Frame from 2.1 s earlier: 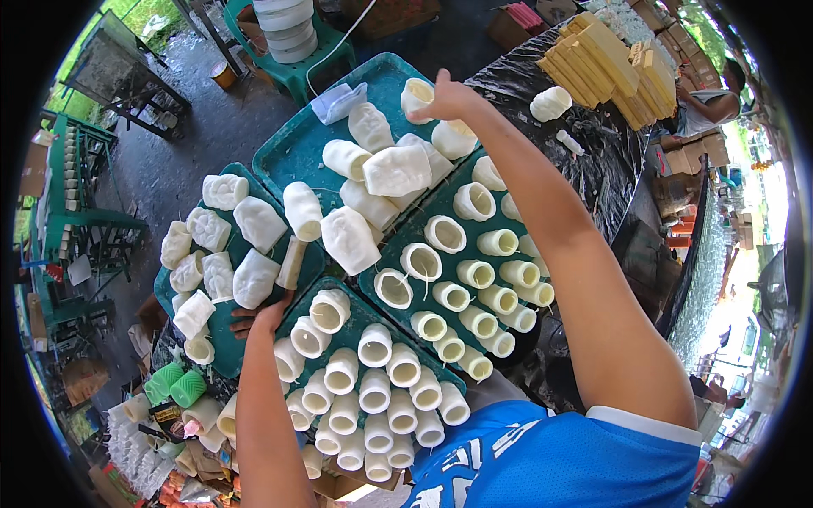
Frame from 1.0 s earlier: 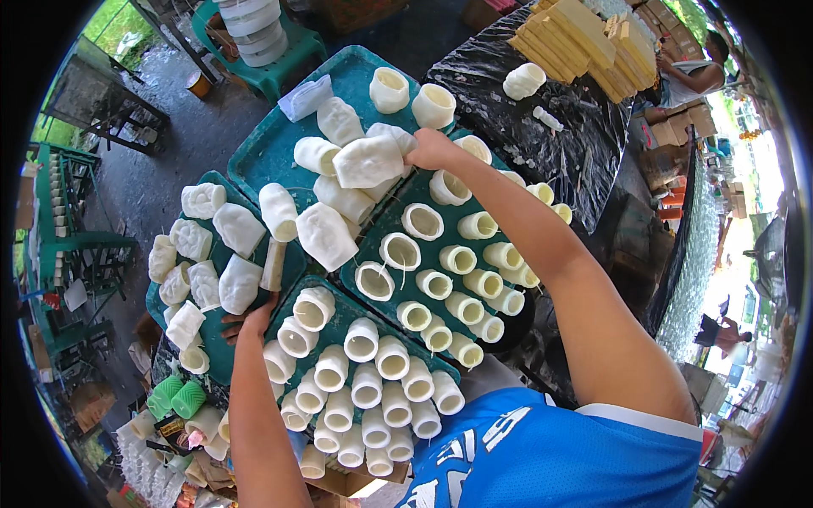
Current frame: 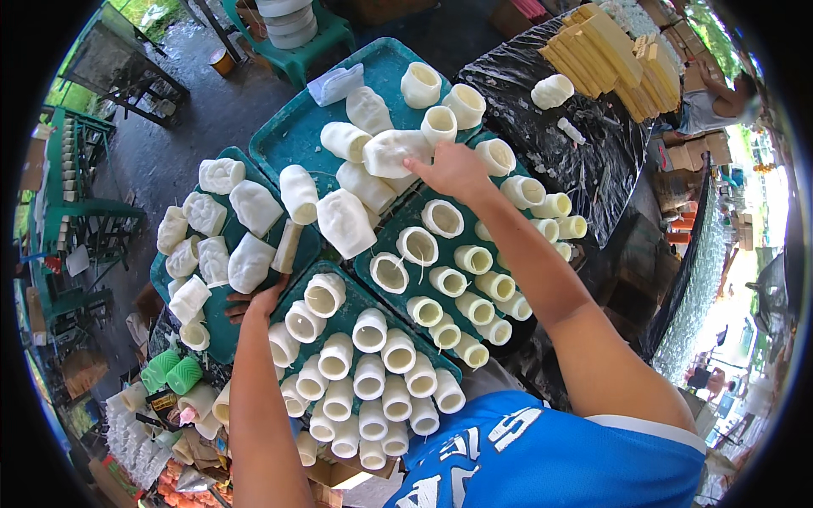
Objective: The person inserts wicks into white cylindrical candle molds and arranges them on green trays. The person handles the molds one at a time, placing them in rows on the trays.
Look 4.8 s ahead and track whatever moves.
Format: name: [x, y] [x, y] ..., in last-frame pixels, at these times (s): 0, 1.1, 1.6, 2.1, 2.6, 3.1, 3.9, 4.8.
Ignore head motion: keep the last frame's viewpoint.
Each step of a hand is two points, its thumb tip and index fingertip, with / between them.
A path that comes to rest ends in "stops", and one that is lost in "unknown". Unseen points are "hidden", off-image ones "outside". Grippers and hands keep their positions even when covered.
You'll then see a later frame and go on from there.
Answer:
white candle mold: [396, 154] [383, 54] stops
white candle mold: [403, 180] [403, 180] [382, 164] [389, 161] stops
white candle mold: [368, 110] [368, 110] [368, 110] [368, 110] [368, 110] [362, 107] [385, 110] [368, 123]
right hand: [405, 160]/[438, 165] [387, 61]/[395, 49] [401, 179]/[407, 161] [399, 157]/[412, 139] [391, 171]/[407, 147] [362, 130]/[376, 115] [390, 123]/[387, 90] [366, 123]/[346, 123]

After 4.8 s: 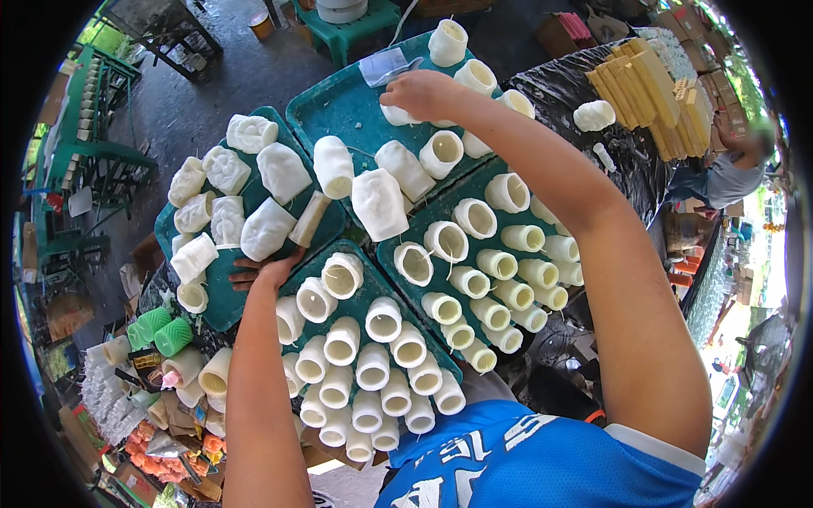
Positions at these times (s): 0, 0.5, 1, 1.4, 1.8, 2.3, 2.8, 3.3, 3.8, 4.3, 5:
white candle mold: [405, 170] [405, 170] [405, 170] [405, 170] [405, 170] [405, 170] [405, 170] [405, 170] [405, 170] [405, 170] [383, 195]
white candle mold: [379, 204] [379, 204] [379, 204] [379, 204] [379, 204] [379, 204] [407, 164] [416, 62] [417, 70] [421, 69] [415, 64]
pale blue cloth: [384, 66] [384, 66] [371, 71] [354, 74] [600, 168] [596, 160] stops
left hand: [307, 248]/[234, 260] [304, 247]/[234, 262] [306, 248]/[235, 262] [300, 250]/[230, 260] [308, 247]/[239, 254] [309, 247]/[243, 254] [316, 246]/[255, 249] [315, 244]/[247, 252] [312, 247]/[248, 254] [315, 243]/[247, 252] [309, 248]/[267, 253]
right hand: [415, 108]/[394, 104] [414, 105]/[394, 106] [392, 69]/[369, 58] [385, 78]/[382, 69] [607, 169]/[612, 156] [411, 180]/[396, 159] [421, 152]/[408, 144] [428, 41]/[402, 41] [429, 56]/[404, 53] [414, 44]/[394, 34] [395, 183]/[387, 180]

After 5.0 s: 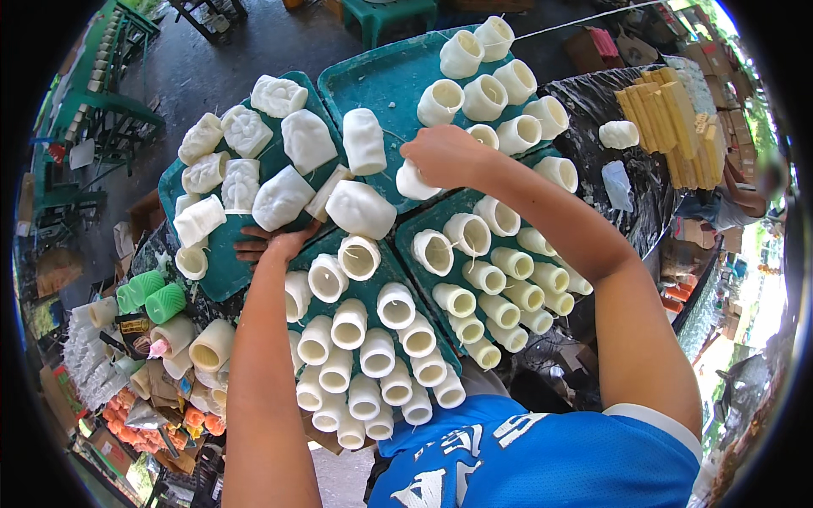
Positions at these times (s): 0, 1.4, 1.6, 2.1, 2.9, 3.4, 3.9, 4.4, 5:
white candle mold: [417, 179] hidden hidden [435, 172] stops
white candle mold: [363, 141] [382, 144] [394, 117] [380, 126] [402, 133] [398, 129] [401, 123] stops
white candle mold: [361, 210] [361, 210] [361, 210] [361, 210] [361, 210] [361, 210] [349, 200] [357, 141] [417, 57]
left hand: [322, 223]/[275, 223] [324, 221]/[271, 220] [326, 221]/[248, 225] [322, 221]/[246, 226] [328, 221]/[249, 226] [330, 223]/[260, 220] [326, 221]/[260, 221] [326, 223]/[264, 222] [329, 222]/[250, 226]
right hand: [425, 169]/[416, 165] [393, 164]/[391, 140] [375, 143]/[378, 128] [391, 124]/[389, 120] [410, 119]/[407, 117] [408, 109]/[403, 108] [358, 232]/[361, 186] [369, 157]/[365, 112] [410, 63]/[416, 36]

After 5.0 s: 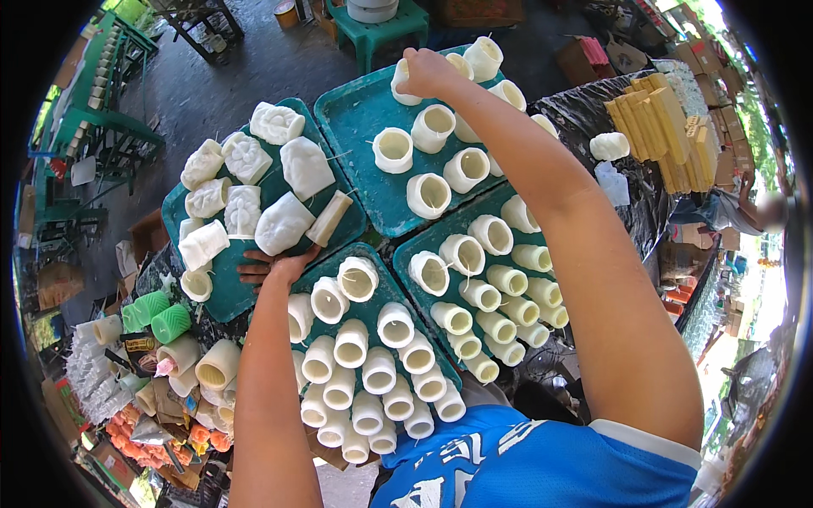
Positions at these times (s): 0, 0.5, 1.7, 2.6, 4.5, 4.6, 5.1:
white candle mold: [306, 166] [306, 166] [306, 166] [360, 97] [367, 101] stops
left hand: [328, 245]/[251, 249] [321, 245]/[269, 246] [329, 246]/[281, 245] [329, 243]/[279, 239] [324, 253]/[266, 246] [327, 249]/[266, 244] [331, 242]/[285, 235]
right hand: [400, 87]/[406, 59] [397, 93]/[399, 59] [403, 50]/[406, 29] [362, 95]/[366, 99] [413, 225]/[430, 211] [417, 224]/[435, 209] [288, 222]/[312, 196]

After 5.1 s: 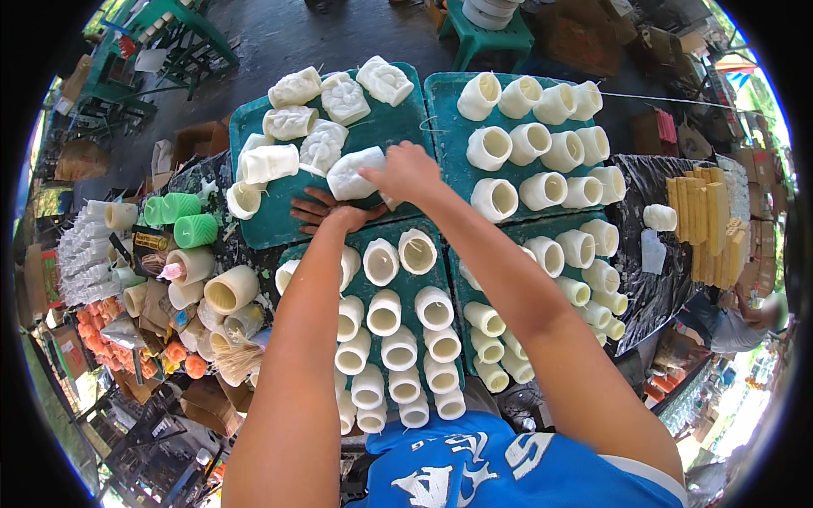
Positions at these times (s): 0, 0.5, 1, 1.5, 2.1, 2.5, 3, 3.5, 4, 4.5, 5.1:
white candle mold: [356, 174] [401, 181] [410, 175] [419, 186] [405, 196] [407, 194] [403, 210] [403, 210] [403, 210] [403, 210] [419, 203]
white candle mold: [321, 147] [321, 147] [321, 147] [321, 147] [321, 147] [321, 147] [321, 147] [314, 161] [335, 177] [339, 159] [337, 150]
white candle mold: [257, 145] [257, 145] [257, 145] [257, 145] [257, 145] [257, 145] [257, 145] [257, 145] [254, 146] [313, 207] [352, 194]
left hand: [392, 210]/[346, 188] [388, 210]/[315, 194] [389, 209]/[311, 190] [392, 209]/[317, 191] [391, 215]/[323, 196] [391, 212]/[322, 190] [376, 210]/[310, 186] [220, 157]/[213, 149] [256, 150]/[243, 144] [304, 199]/[290, 195] [362, 201]/[335, 172]
right hand: [367, 174]/[396, 161] [409, 189]/[411, 172] [419, 196]/[419, 183] [444, 199]/[430, 197] [415, 194]/[433, 163] [412, 194]/[417, 163] [348, 170]/[348, 139] [318, 169]/[331, 141] [344, 190]/[328, 147] [350, 171]/[329, 143] [405, 209]/[411, 168]

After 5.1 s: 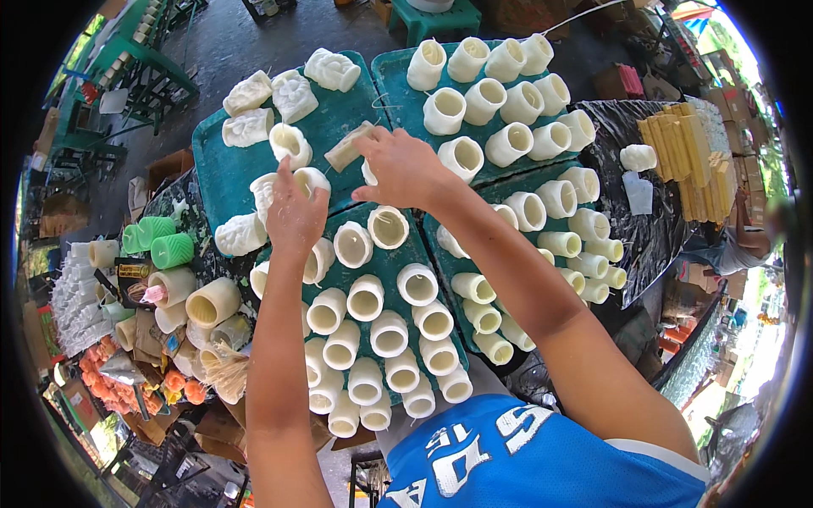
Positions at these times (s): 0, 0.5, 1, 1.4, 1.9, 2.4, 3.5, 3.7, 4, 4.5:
tan narrow cylindrical mold: [349, 146] [349, 146] [347, 148] [343, 144] [342, 136] hidden [363, 118] [363, 118] [363, 118] hidden
white candle mold: [290, 145] [290, 145] [290, 145] [290, 145] [290, 145] [289, 147] [298, 144] [298, 141] [236, 156] [232, 208]
white candle mold: [264, 193] [264, 193] [264, 193] [264, 193] [272, 208] [265, 205] [297, 199] stops
white candle mold: [240, 234] [240, 234] [240, 234] [240, 234] [240, 234] [240, 234] [250, 209] [262, 208] [261, 215] [261, 215]
white candle mold: [311, 185] [322, 178] [331, 175] [330, 179] [330, 187] stops
left hand: [322, 190]/[292, 168] [333, 178]/[304, 169] [344, 184]/[310, 161] [351, 187]/[313, 163] [292, 190]/[268, 166] [254, 197]/[259, 175] [241, 206]/[243, 191] [259, 207]/[256, 189] [205, 205]/[212, 193] [218, 228]/[219, 217]
right hand: [365, 187]/[363, 146] [381, 184]/[355, 149] [359, 136]/[347, 128] [360, 117]/[345, 114] [360, 111]/[351, 100] [286, 145]/[271, 125] [299, 142]/[280, 127] [298, 135]/[281, 122] [230, 147]/[221, 139] [235, 137]/[233, 121]

